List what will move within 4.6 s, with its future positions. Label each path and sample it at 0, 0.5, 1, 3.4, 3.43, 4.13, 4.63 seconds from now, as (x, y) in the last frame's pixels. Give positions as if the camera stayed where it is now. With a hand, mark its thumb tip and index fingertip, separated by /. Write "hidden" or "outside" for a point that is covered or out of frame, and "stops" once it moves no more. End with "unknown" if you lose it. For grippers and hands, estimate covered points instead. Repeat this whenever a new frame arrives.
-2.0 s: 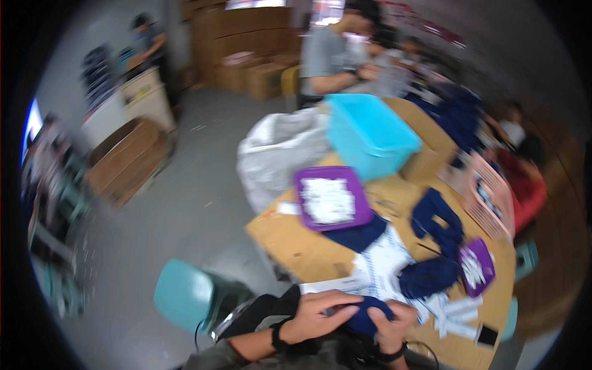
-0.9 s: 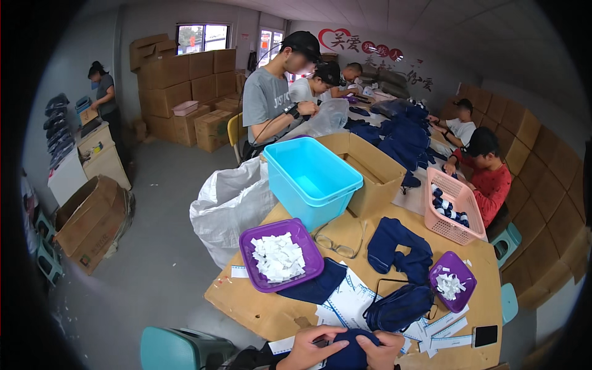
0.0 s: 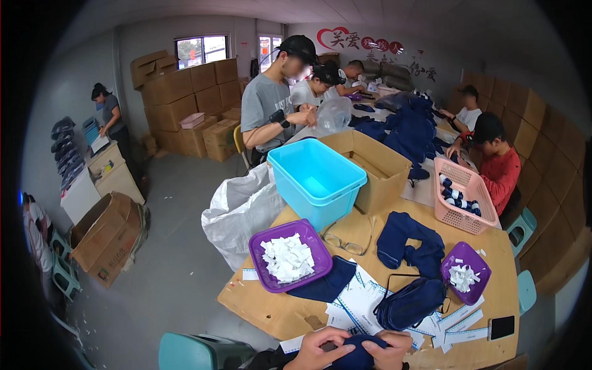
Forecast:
navy sock with grip dots: (359, 351) (364, 350) (363, 350) (362, 354) (362, 353) (332, 368) outside
left hand: (351, 347)/(347, 336) (356, 342)/(355, 335) (354, 345)/(349, 337) (352, 350)/(353, 347) (352, 350)/(353, 347) (328, 360)/(333, 353) (311, 367)/(321, 365)
right hand: (362, 340)/(375, 348) (371, 339)/(378, 345) (370, 341)/(373, 336) (362, 351)/(370, 347) (360, 351)/(368, 348) (340, 361)/(349, 365) (319, 364)/(321, 341)

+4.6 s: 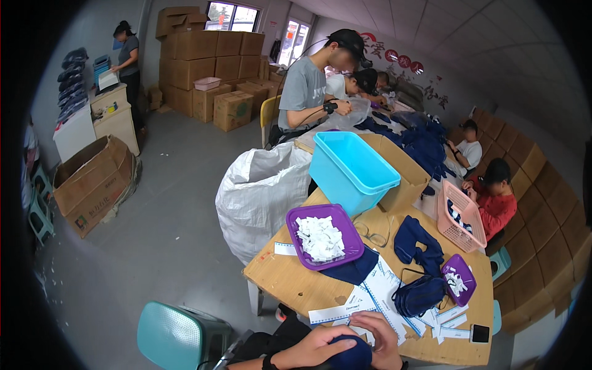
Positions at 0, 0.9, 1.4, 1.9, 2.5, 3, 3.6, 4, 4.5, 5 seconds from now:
navy sock with grip dots: (352, 353) (360, 348) (370, 349) (363, 321) (367, 305) (363, 306) (368, 305) (370, 308) stops
left hand: (353, 342)/(359, 341) (355, 345)/(368, 327) (359, 343)/(366, 335) (344, 333)/(361, 351) (342, 358)/(351, 355) (324, 318)/(339, 308) (338, 317)/(351, 310) (341, 333)/(355, 327) (341, 335)/(353, 329) (314, 322)/(315, 313)
right hand: (352, 341)/(357, 318) (381, 328)/(382, 328) (398, 320)/(404, 315) (397, 303)/(402, 299) (398, 292)/(401, 289) (396, 289)/(399, 287) (395, 288)/(398, 284) (397, 284)/(399, 283) (401, 286)/(404, 281) (396, 304)/(398, 298)

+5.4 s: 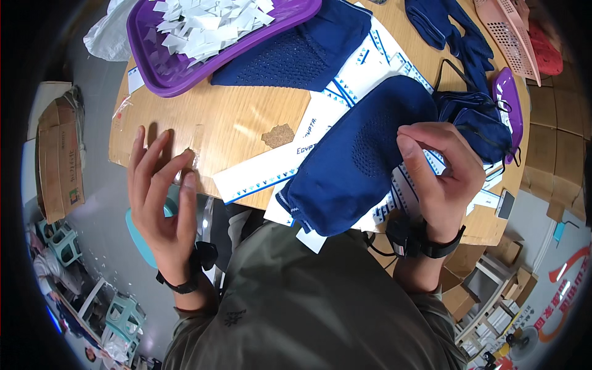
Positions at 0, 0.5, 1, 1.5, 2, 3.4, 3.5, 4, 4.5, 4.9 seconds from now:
navy sock with grip dots: (357, 155) (357, 155) (358, 146) (356, 140) (360, 137) (357, 140) (353, 140) (355, 131) stops
left hand: (181, 177)/(187, 156) (182, 167)/(185, 158) (252, 219)/(255, 219) (279, 211)/(304, 193) (287, 209)/(316, 192) (308, 220)/(331, 200) (304, 220)/(328, 198) (310, 215)/(322, 200) (325, 202)/(326, 187) (316, 172)/(322, 168)
right hand: (405, 141)/(407, 130) (406, 153)/(410, 141) (328, 232)/(338, 198) (335, 220)/(337, 201) (331, 220)/(338, 190) (367, 219)/(367, 177) (361, 220)/(360, 177) (336, 228)/(339, 212) (355, 199)/(359, 186) (354, 192)/(362, 183)

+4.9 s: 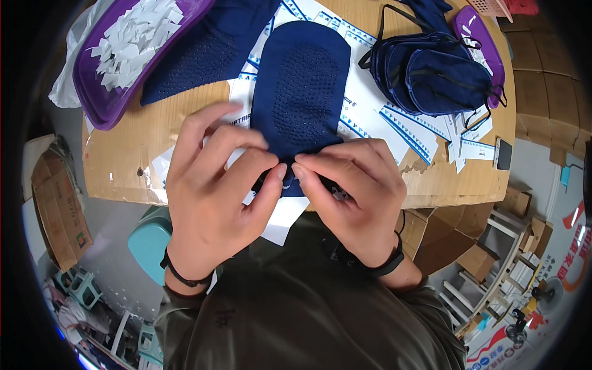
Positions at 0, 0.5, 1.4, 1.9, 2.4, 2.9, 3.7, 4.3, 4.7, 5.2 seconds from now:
navy sock with grip dots: (298, 104) (298, 102) (297, 98) (296, 96) (296, 95) (292, 94) stops
left hand: (260, 161)/(262, 155) (270, 188)/(283, 170) (268, 158)/(274, 144) (258, 167)/(278, 158) (269, 175)/(285, 152) (274, 164)/(285, 142) (272, 148)/(275, 139) (269, 170)/(285, 155) (267, 170)/(283, 143) (268, 166)/(280, 134)
right hand: (310, 173)/(312, 161) (312, 161)/(316, 152) (312, 167)/(316, 150) (314, 167)/(317, 155) (319, 157)/(323, 146) (308, 173)/(312, 145) (314, 144)/(324, 138) (313, 135)/(322, 129) (315, 148)/(312, 134) (314, 164)/(314, 137)

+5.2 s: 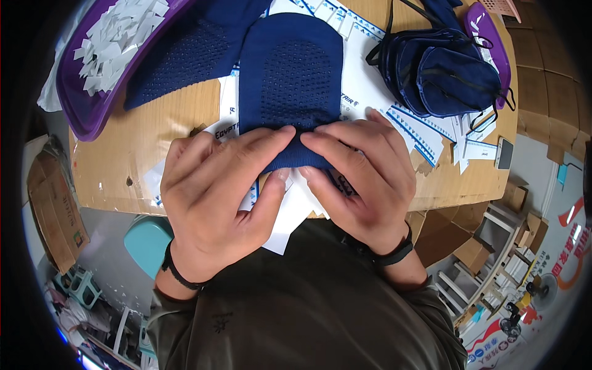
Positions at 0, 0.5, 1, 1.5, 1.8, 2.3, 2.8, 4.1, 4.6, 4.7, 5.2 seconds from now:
navy sock with grip dots: (290, 91) (292, 81) (292, 84) (294, 82) (293, 81) (292, 82) (291, 89) (309, 75) (317, 106) (317, 106) (327, 102)
left hand: (264, 170)/(277, 137) (276, 144)/(282, 119) (279, 138)/(280, 124) (272, 138)/(288, 127) (266, 153)/(285, 134) (263, 151)/(283, 125) (265, 149)/(283, 121) (297, 121)/(299, 95) (299, 123)/(299, 108) (300, 122)/(304, 107) (319, 121)/(277, 129)
right hand: (313, 167)/(315, 139) (311, 140)/(315, 122) (313, 130)/(319, 126) (309, 124)/(324, 126) (309, 121)/(321, 122) (319, 127)/(323, 119) (317, 154)/(322, 123) (324, 120)/(331, 101) (318, 153)/(331, 133) (316, 154)/(327, 129) (323, 135)/(332, 104)

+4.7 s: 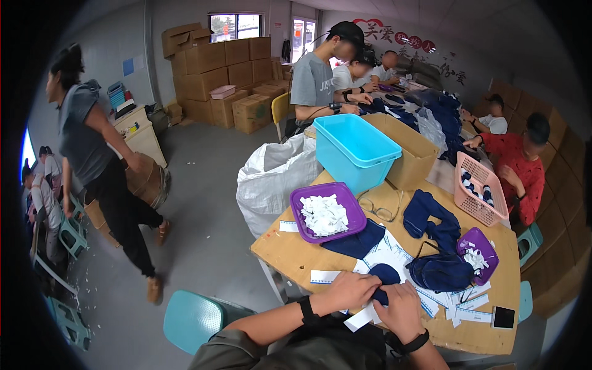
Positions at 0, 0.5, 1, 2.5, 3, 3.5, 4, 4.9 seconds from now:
navy sock with grip dots: (383, 282) (388, 278) (382, 273) (404, 249) (409, 255) (401, 247) (408, 248) (401, 248)
left hand: (374, 288)/(377, 284) (386, 276)/(372, 277) (381, 293)/(374, 293) (405, 257)/(397, 260) (403, 264)/(401, 259) (399, 255)/(402, 242) (403, 255)/(405, 246) (391, 252)/(393, 247)
right hand: (376, 301)/(384, 290) (381, 295)/(388, 286) (383, 287)/(390, 280) (406, 269)/(400, 267) (404, 273)/(400, 274) (396, 265)/(402, 256) (400, 263)/(407, 251) (398, 262)/(401, 252)

